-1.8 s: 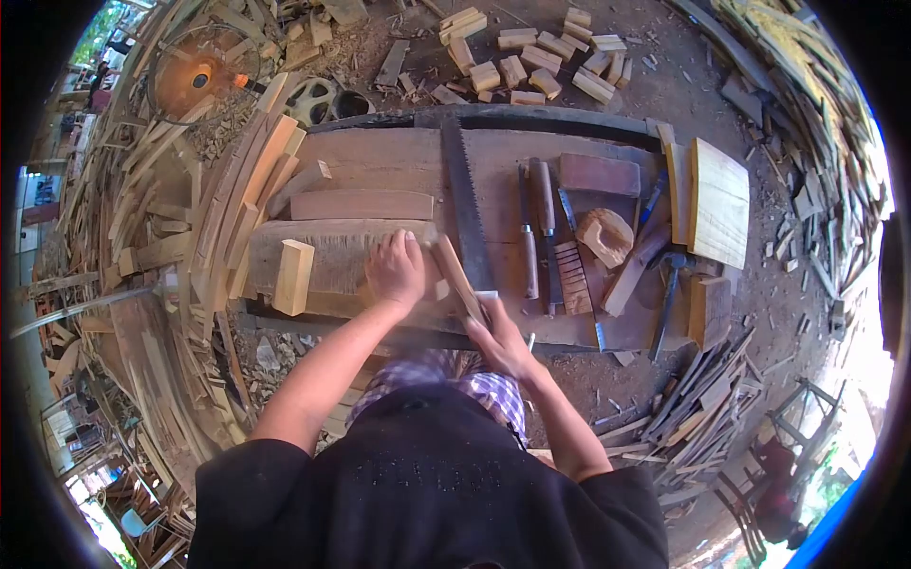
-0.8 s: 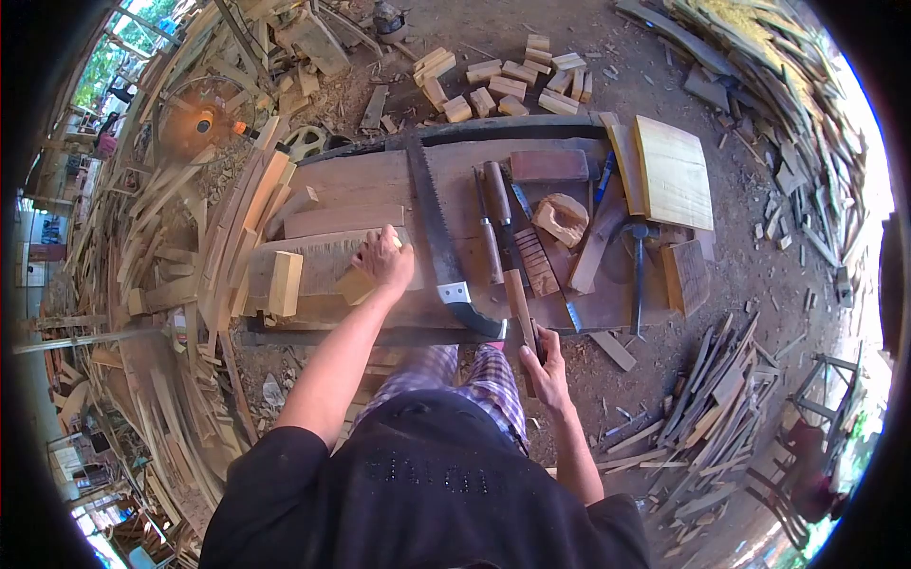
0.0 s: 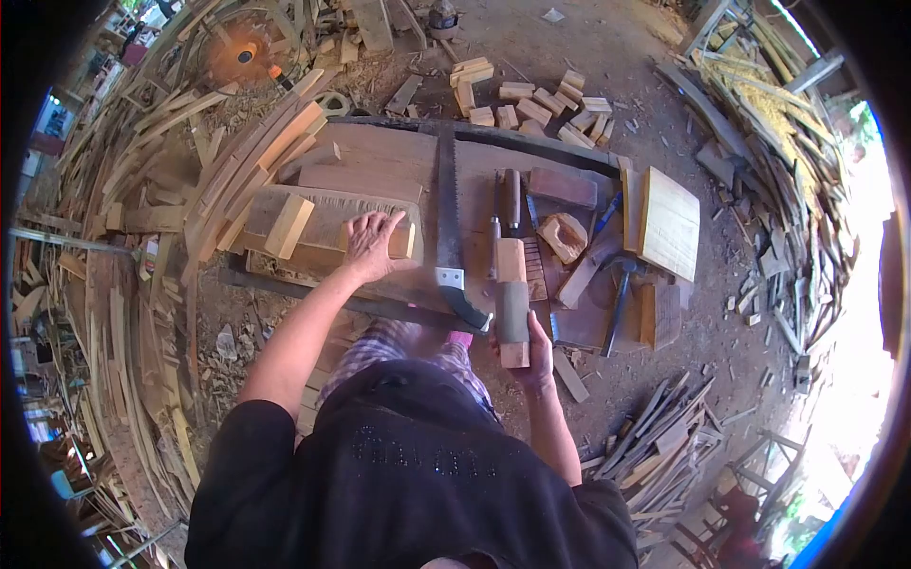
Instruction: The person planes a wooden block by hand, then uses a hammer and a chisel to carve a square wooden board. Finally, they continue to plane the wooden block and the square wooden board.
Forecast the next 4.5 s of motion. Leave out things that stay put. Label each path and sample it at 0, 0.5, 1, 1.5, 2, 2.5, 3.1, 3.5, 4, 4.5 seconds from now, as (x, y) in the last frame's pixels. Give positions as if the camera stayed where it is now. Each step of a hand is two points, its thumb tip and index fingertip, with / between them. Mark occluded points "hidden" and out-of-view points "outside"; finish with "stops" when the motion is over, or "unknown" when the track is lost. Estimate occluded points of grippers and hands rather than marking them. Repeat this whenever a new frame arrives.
long wooden sanding block with sandpaper: (512, 303) (472, 283) (391, 217) (384, 176) (483, 259) (406, 202) (403, 179) (436, 192) (479, 261) (476, 264)
small pale wooden block: (382, 239) (371, 232) (364, 231) (367, 231) (381, 230) (382, 234) (384, 239) (379, 237) (396, 246) (397, 242)
left hand: (415, 262)/(402, 212) (400, 233)/(373, 202) (369, 210)/(371, 217) (371, 211)/(369, 218) (369, 205)/(364, 213) (379, 212)/(375, 209) (382, 216)/(376, 214) (383, 213)/(379, 206) (412, 211)/(402, 213) (412, 231)/(382, 199)
right hand: (536, 312)/(501, 313) (493, 285)/(465, 291) (398, 253)/(400, 217) (388, 214)/(388, 183) (473, 283)/(492, 256) (399, 238)/(409, 206) (399, 207)/(409, 180) (433, 206)/(446, 189) (485, 269)/(489, 257) (488, 275)/(486, 261)

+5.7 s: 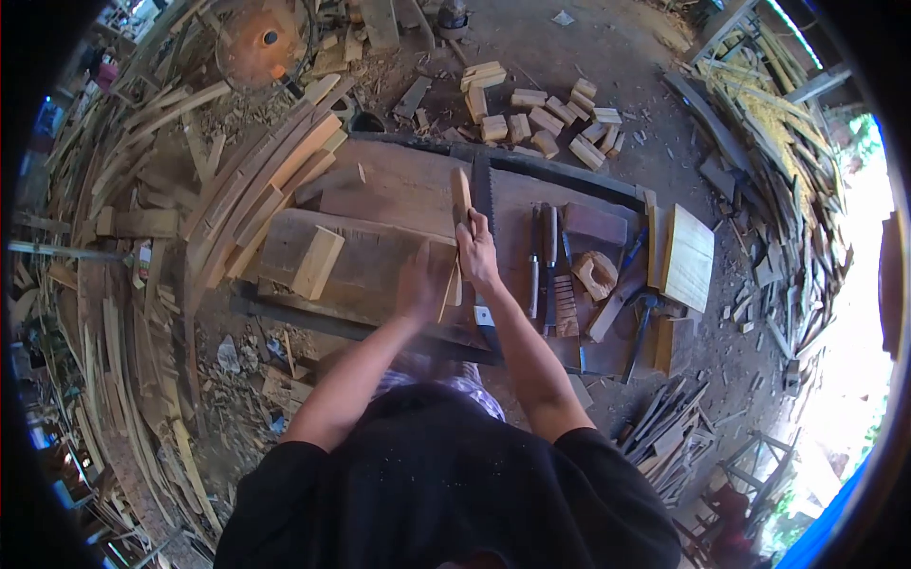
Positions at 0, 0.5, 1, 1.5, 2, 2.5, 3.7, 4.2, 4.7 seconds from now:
long wooden sanding block with sandpaper: (464, 216) (510, 268) (480, 233) (480, 235) (496, 247) (558, 320) (620, 333) stops
small pale wooden block: (317, 263) (317, 263) (317, 263) (317, 263) (317, 263) (317, 263) (317, 263) (319, 255) (351, 241)
left hand: (443, 261)/(430, 240) (462, 281)/(431, 248) (452, 285)/(441, 253) (453, 282)/(439, 253) (433, 284)/(418, 242) (453, 300)/(458, 262) (438, 260)/(424, 234) (335, 271)/(310, 231) (361, 258)/(341, 222)
right hand: (461, 226)/(471, 210) (508, 286)/(523, 270) (481, 245)/(487, 233) (481, 254)/(490, 239) (497, 267)/(505, 250) (550, 350)/(572, 331) (598, 354)/(624, 342) (592, 358)/(623, 341) (517, 325)/(536, 300)

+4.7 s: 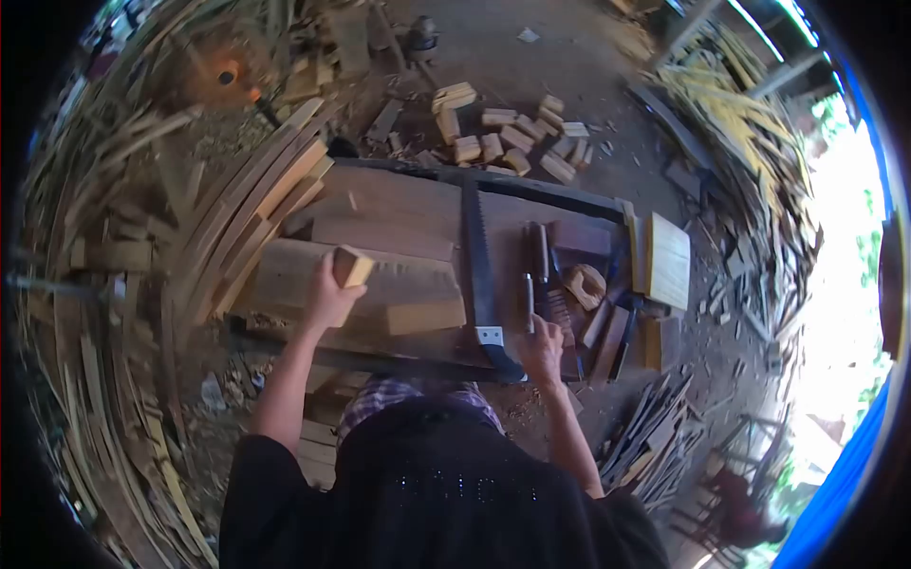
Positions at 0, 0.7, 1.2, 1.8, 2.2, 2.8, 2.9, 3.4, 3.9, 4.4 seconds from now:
small pale wooden block: (424, 316) (448, 333) (466, 304) (636, 365) (661, 412) (646, 415) (644, 411) (637, 365) (647, 342) (646, 347)
small pale wooden block: (350, 270) (415, 316) (435, 287) (609, 359) (641, 404) (630, 403) (628, 400) (624, 369) (634, 347) (631, 350)
left hand: (363, 287)/(339, 251) (429, 325)/(460, 284) (456, 313)/(459, 270) (628, 372)/(621, 371) (665, 405)/(649, 387) (628, 344)/(635, 333) (627, 345)/(635, 336) (623, 342)/(627, 334) (618, 339)/(630, 320) (626, 330)/(633, 322)
right hand: (519, 341)/(535, 315) (442, 342)/(455, 315) (453, 330)/(465, 301) (635, 392)/(632, 359) (659, 428)/(650, 402) (644, 423)/(640, 409) (643, 418)/(640, 406) (628, 385)/(661, 370) (641, 365)/(669, 346) (647, 374)/(672, 363)

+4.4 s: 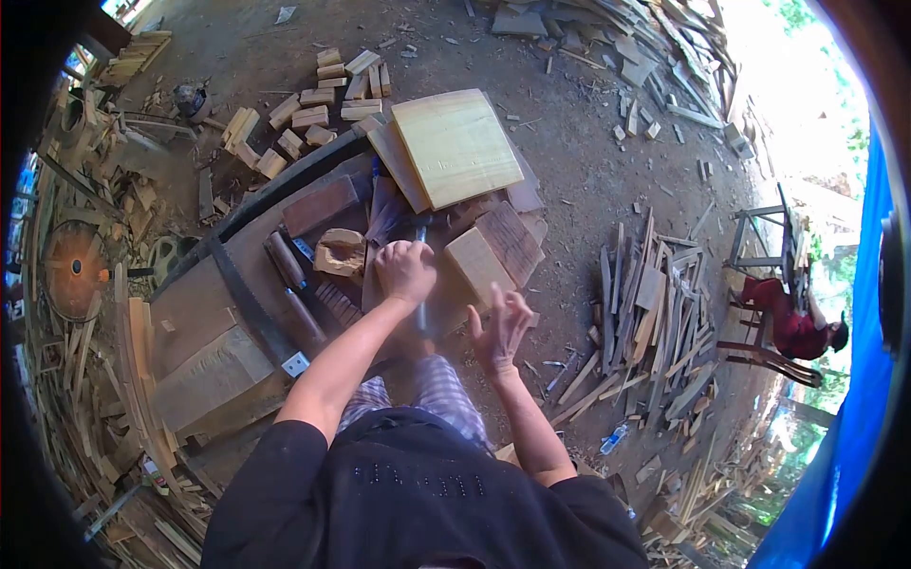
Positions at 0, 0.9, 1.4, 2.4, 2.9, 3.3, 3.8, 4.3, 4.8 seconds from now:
claw hammer with blue handle: (421, 263) (414, 263) (401, 272) (369, 272) stops
square pale wooden board: (455, 148) (455, 148) (455, 148) (455, 148) (455, 148) (458, 143) (459, 144) (452, 127) (210, 348)
left hand: (427, 268)/(427, 254) (419, 292)/(402, 272) (400, 300)/(384, 296) (382, 322)/(368, 310) (313, 335)/(310, 325) (319, 346)/(319, 342) (311, 370)/(310, 365) (234, 334)/(214, 315) (159, 351)/(136, 346)
right hand: (476, 312)/(496, 285) (416, 333)/(437, 295) (421, 332)/(434, 297) (407, 330)/(419, 281) (717, 190)/(738, 178) (446, 191)/(439, 202) (447, 182)/(438, 195) (461, 169)/(455, 165) (256, 377)/(254, 366)

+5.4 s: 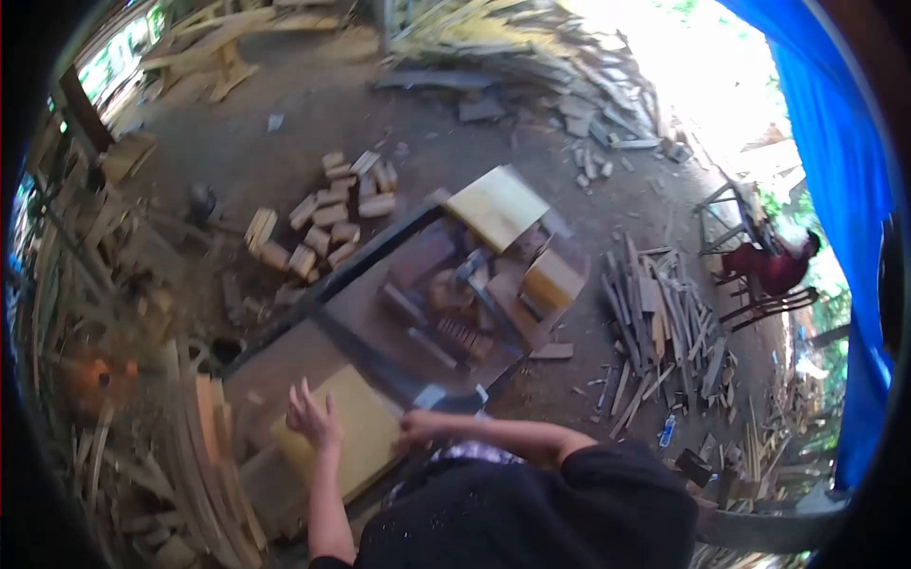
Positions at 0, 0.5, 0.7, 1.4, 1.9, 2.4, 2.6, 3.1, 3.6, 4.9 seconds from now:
long wooden sanding block with sandpaper: (517, 310) (517, 310) (517, 310) (517, 310) (517, 310) (517, 305) (528, 307) (504, 423) (429, 473) (430, 458)
left hand: (327, 395)/(302, 382) (329, 400)/(312, 390) (328, 411)/(303, 397) (414, 461)/(390, 449) (399, 490)/(377, 479) (401, 498)/(381, 488) (417, 493)/(405, 470) (456, 490)/(453, 463) (427, 480)/(432, 462) (430, 473)/(433, 456)
right hand: (394, 446)/(403, 443) (481, 427)/(480, 423) (515, 443)/(508, 437) (526, 457)/(526, 456) (540, 356)/(550, 337) (530, 337)/(543, 305) (536, 326)/(543, 313) (530, 450)/(515, 443) (467, 502)/(453, 477) (456, 494)/(454, 468)

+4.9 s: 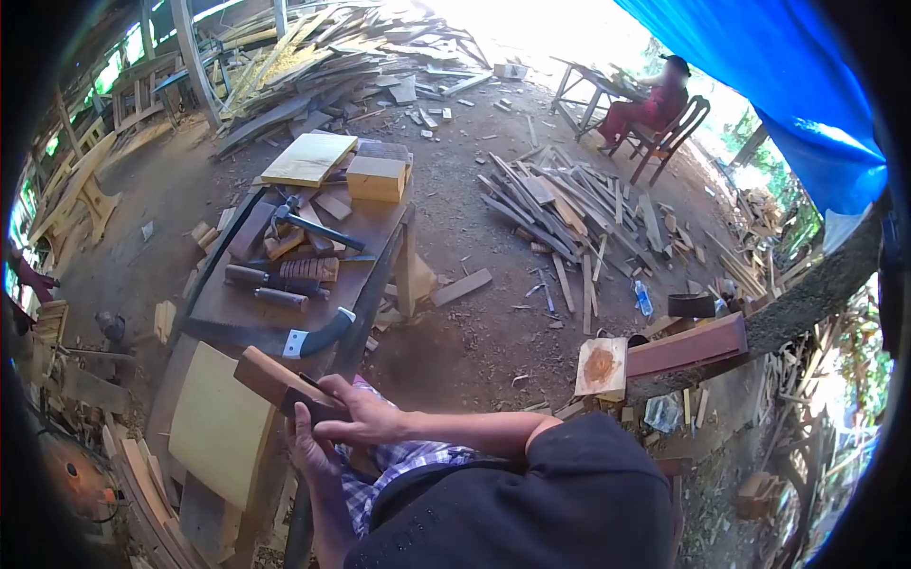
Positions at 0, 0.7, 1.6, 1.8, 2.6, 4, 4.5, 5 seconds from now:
long wooden sanding block with sandpaper: (292, 393) (319, 380) (227, 411) (183, 371) (216, 395) (230, 391) (225, 390) (202, 380)
left hand: (293, 408)/(300, 393) outside (178, 400)/(177, 402) (181, 403)/(179, 400) (185, 405)/(184, 401) (176, 410)/(180, 414) stops
right hand: (323, 418)/(319, 392) (332, 400)/(331, 381) (265, 430)/(228, 416) (199, 388)/(179, 374) (253, 418)/(223, 402) (260, 417)/(247, 384) (250, 417)/(232, 384) (225, 405)/(209, 373)

